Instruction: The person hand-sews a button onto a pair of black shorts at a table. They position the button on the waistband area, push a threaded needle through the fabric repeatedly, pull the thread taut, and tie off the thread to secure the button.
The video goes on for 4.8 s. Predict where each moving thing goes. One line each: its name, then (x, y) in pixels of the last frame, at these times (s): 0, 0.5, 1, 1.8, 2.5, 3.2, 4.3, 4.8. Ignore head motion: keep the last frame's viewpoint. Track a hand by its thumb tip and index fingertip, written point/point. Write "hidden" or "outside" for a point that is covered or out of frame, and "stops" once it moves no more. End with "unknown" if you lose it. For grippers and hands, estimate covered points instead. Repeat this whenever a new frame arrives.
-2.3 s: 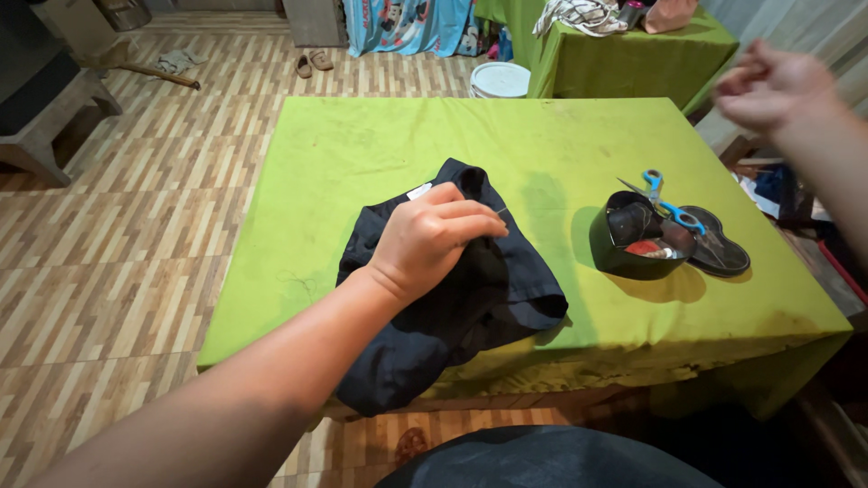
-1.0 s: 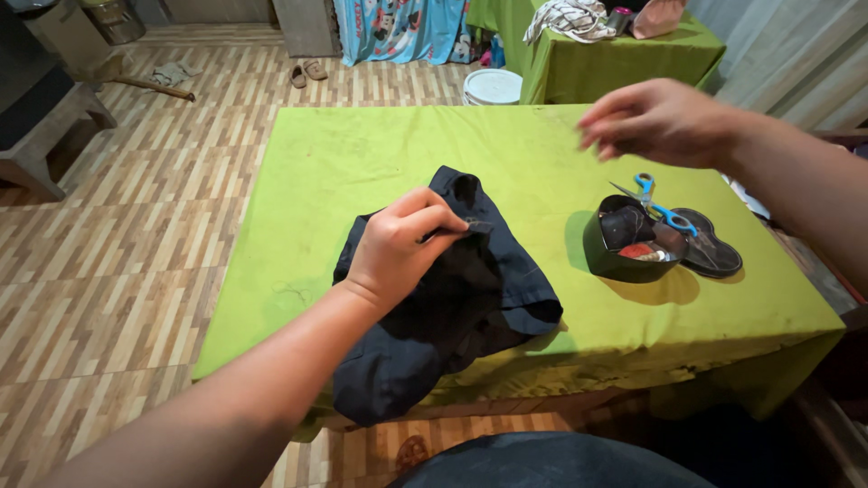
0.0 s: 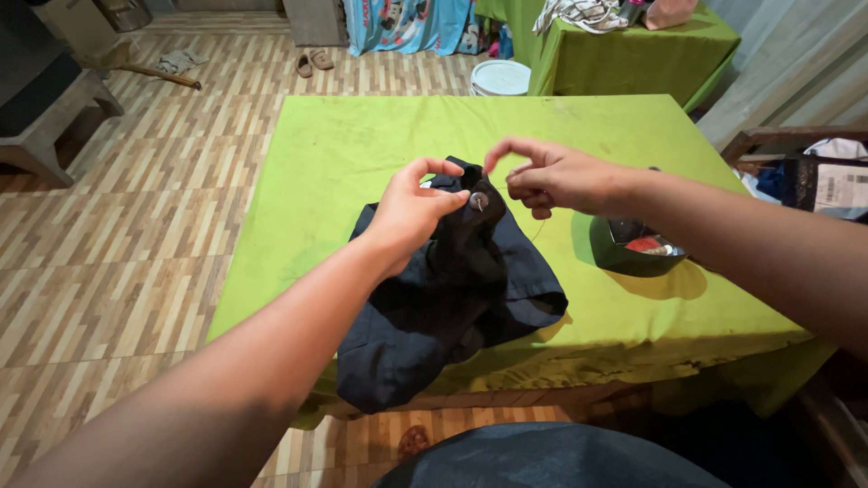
sewing needle with thread: (507, 183) (496, 194) (497, 184) (503, 183) (493, 204) stops
left hand: (466, 196)/(460, 174) (462, 189)/(474, 167) (477, 197)/(472, 173) (483, 212)/(489, 189) (470, 230)/(479, 225) (473, 222)/(477, 216) (474, 218)/(480, 210) (483, 211)/(486, 193)
right hand: (502, 184)/(485, 182) (502, 192)/(502, 201) (504, 181)/(528, 189) (514, 186)/(494, 190) (503, 195)/(494, 196) (500, 196)/(491, 195) (503, 199)/(491, 199) (507, 204)/(495, 201)

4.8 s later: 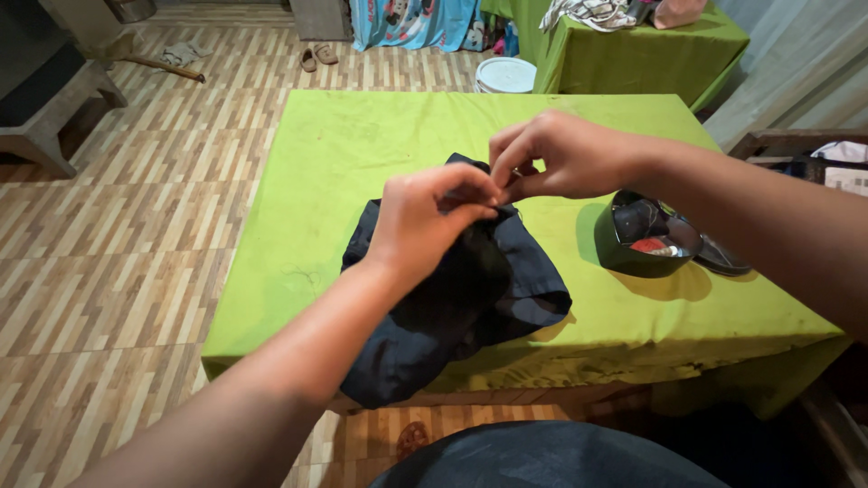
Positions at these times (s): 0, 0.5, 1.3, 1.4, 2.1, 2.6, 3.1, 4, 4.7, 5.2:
black shorts: (456, 287) (455, 288) (455, 288) (455, 287) (445, 278) (445, 279) (443, 281) (439, 280) (444, 282) (445, 285)
sewing needle with thread: (499, 202) (497, 208) (485, 196) (489, 181) (722, 127) (725, 150) (674, 116) (704, 105) (552, 122) (514, 168)
left hand: (488, 209)/(491, 190) (480, 194)/(471, 168) (471, 194)/(481, 178) (471, 195)/(481, 182) (384, 218)/(381, 207) (386, 222)/(390, 206) (413, 196)/(414, 187) (408, 177)/(409, 167) (454, 174)/(445, 161) (487, 181)/(491, 169)
right hand: (512, 202)/(500, 199) (515, 197)/(491, 192) (496, 201)/(488, 194) (502, 174)/(499, 174) (723, 117)/(726, 127) (719, 143)/(725, 151) (678, 116)/(674, 117) (705, 102)/(707, 101) (562, 125)/(555, 123) (529, 168)/(522, 164)

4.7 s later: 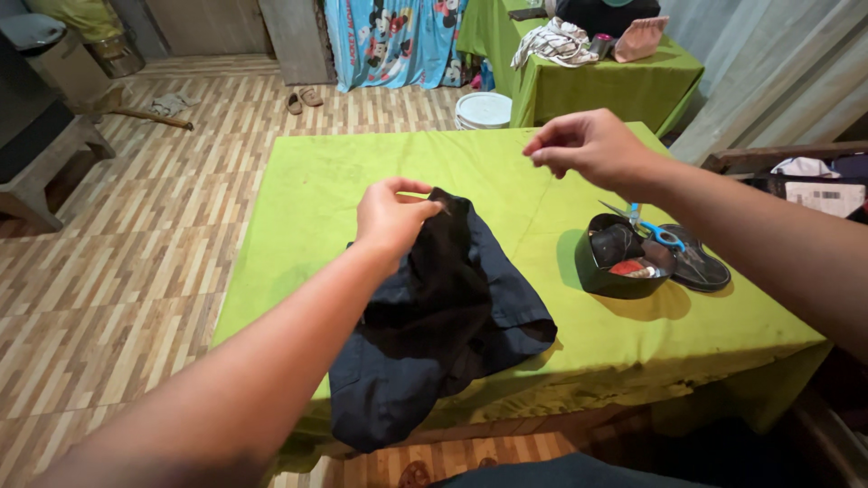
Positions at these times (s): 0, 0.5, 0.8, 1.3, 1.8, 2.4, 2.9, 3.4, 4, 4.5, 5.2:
sewing needle with thread: (526, 155) (494, 199) (483, 211) (485, 204) (478, 212) (479, 216) (482, 218) (485, 231) (482, 228) (479, 225) (647, 133)
left hand: (437, 208)/(428, 196) (469, 214)/(473, 202) (473, 217)/(475, 199) (464, 223)/(468, 198) (458, 222)/(464, 205) (470, 227)/(473, 209) (464, 221)/(474, 203) (465, 232)/(490, 221) (444, 246)/(465, 249) (457, 252)/(463, 253) (437, 235)/(416, 232)
right hand: (536, 157)/(530, 155) (508, 199)/(501, 196) (498, 212)/(488, 206) (500, 206)/(493, 201) (496, 211)/(490, 208) (503, 214)/(490, 209) (495, 226)/(489, 223) (495, 226)/(486, 227) (510, 222)/(502, 221) (490, 211)/(484, 214) (687, 73)/(678, 68)

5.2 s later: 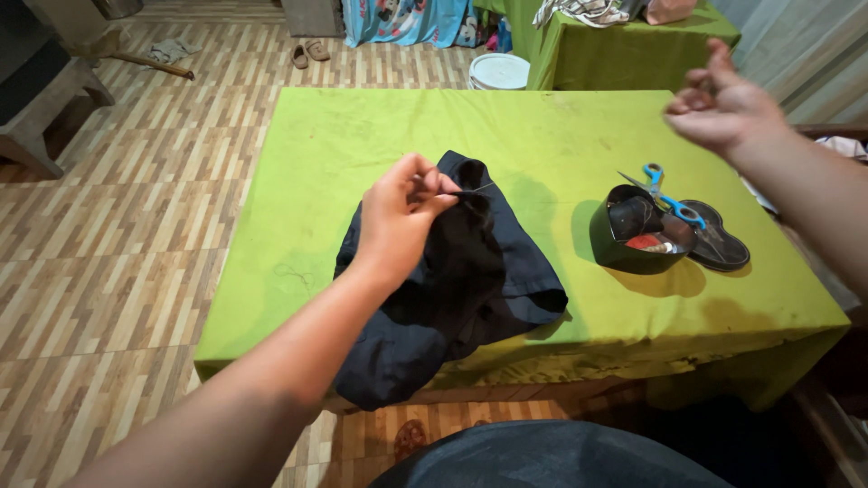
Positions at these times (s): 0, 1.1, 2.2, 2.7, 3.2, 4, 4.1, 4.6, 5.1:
sewing needle with thread: (674, 103) (739, 92) (480, 174) (478, 163) (490, 151) (506, 139) (510, 129) (488, 162) (492, 161)
left hand: (448, 199)/(427, 195) (420, 244)/(412, 230) (459, 170)/(455, 188) (466, 164)/(454, 179) (471, 158)/(453, 178) (466, 170)/(452, 185) (463, 171)/(449, 187) (474, 165)/(467, 179) (482, 167)/(468, 178)
right hand: (725, 38)/(717, 32) (742, 87)/(731, 82) (487, 178)/(483, 178) (488, 169)/(489, 178) (499, 151)/(492, 155) (505, 149)/(505, 159) (510, 149)/(510, 155) (492, 168)/(497, 163) (504, 166)/(507, 168)

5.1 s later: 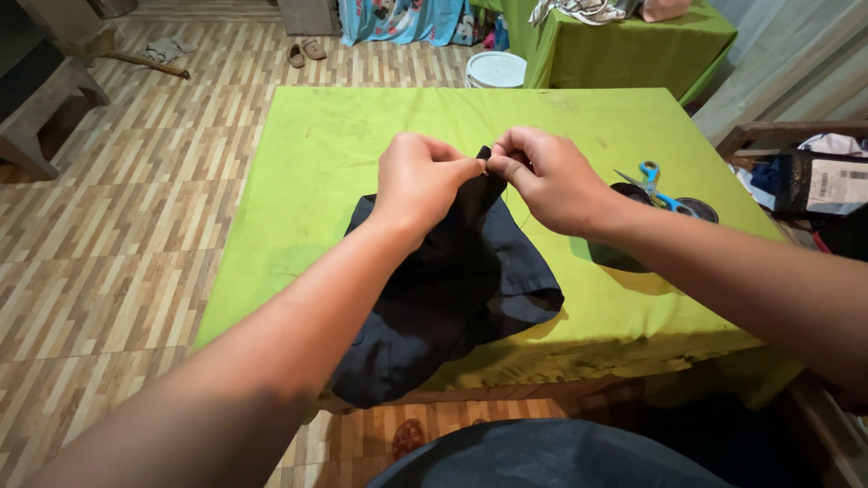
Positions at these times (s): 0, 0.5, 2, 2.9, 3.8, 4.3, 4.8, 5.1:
sewing needle with thread: (488, 160) (510, 130) (489, 165) (505, 130) hidden hidden (520, 133) (521, 136)
left hand: (478, 165)/(464, 177) (468, 163)/(458, 177) (474, 162)/(473, 176) (476, 121)/(482, 134) (455, 132)/(462, 137) (463, 135)/(474, 141) (469, 143)/(479, 144) (467, 144)/(476, 146)
right hand: (500, 164)/(503, 167) (513, 136)/(511, 139) (497, 170)/(496, 163) (524, 134)/(521, 130) (544, 157)/(529, 157) (504, 171)/(504, 179) (529, 136)/(535, 134) (525, 135)/(534, 148)

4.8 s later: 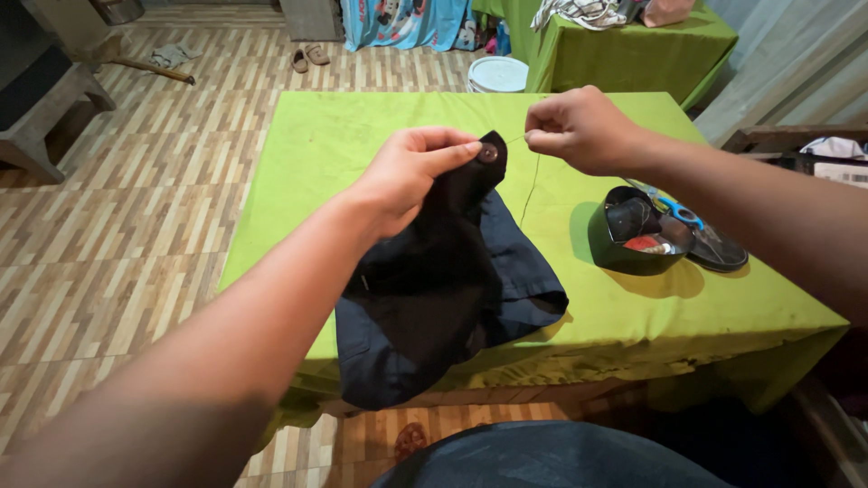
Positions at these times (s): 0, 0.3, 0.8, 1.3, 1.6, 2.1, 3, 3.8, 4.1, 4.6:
black shorts: (442, 279) (442, 278) (438, 281) (405, 237) (422, 265) stops
sewing needle with thread: (522, 137) (523, 140) (690, 143) (730, 145) (645, 168) (487, 225) (464, 230) (461, 219) (473, 214) (475, 208)
left hand: (472, 147)/(481, 148) (470, 148)/(479, 150) (426, 188)/(419, 171) (408, 61)/(418, 50) (438, 242)/(458, 232) (438, 248)/(433, 242) (439, 241)/(432, 234) (448, 220)/(448, 216) (448, 214)/(450, 204) (453, 222)/(465, 202)
right hand: (531, 140)/(537, 138) (528, 139)/(536, 152) (668, 134)/(656, 142) (725, 119)/(692, 115) (637, 152)/(619, 158) (498, 219)/(494, 225) (479, 230)/(465, 225) (478, 220)/(468, 219) (489, 221)/(467, 219) (485, 216)/(469, 212)

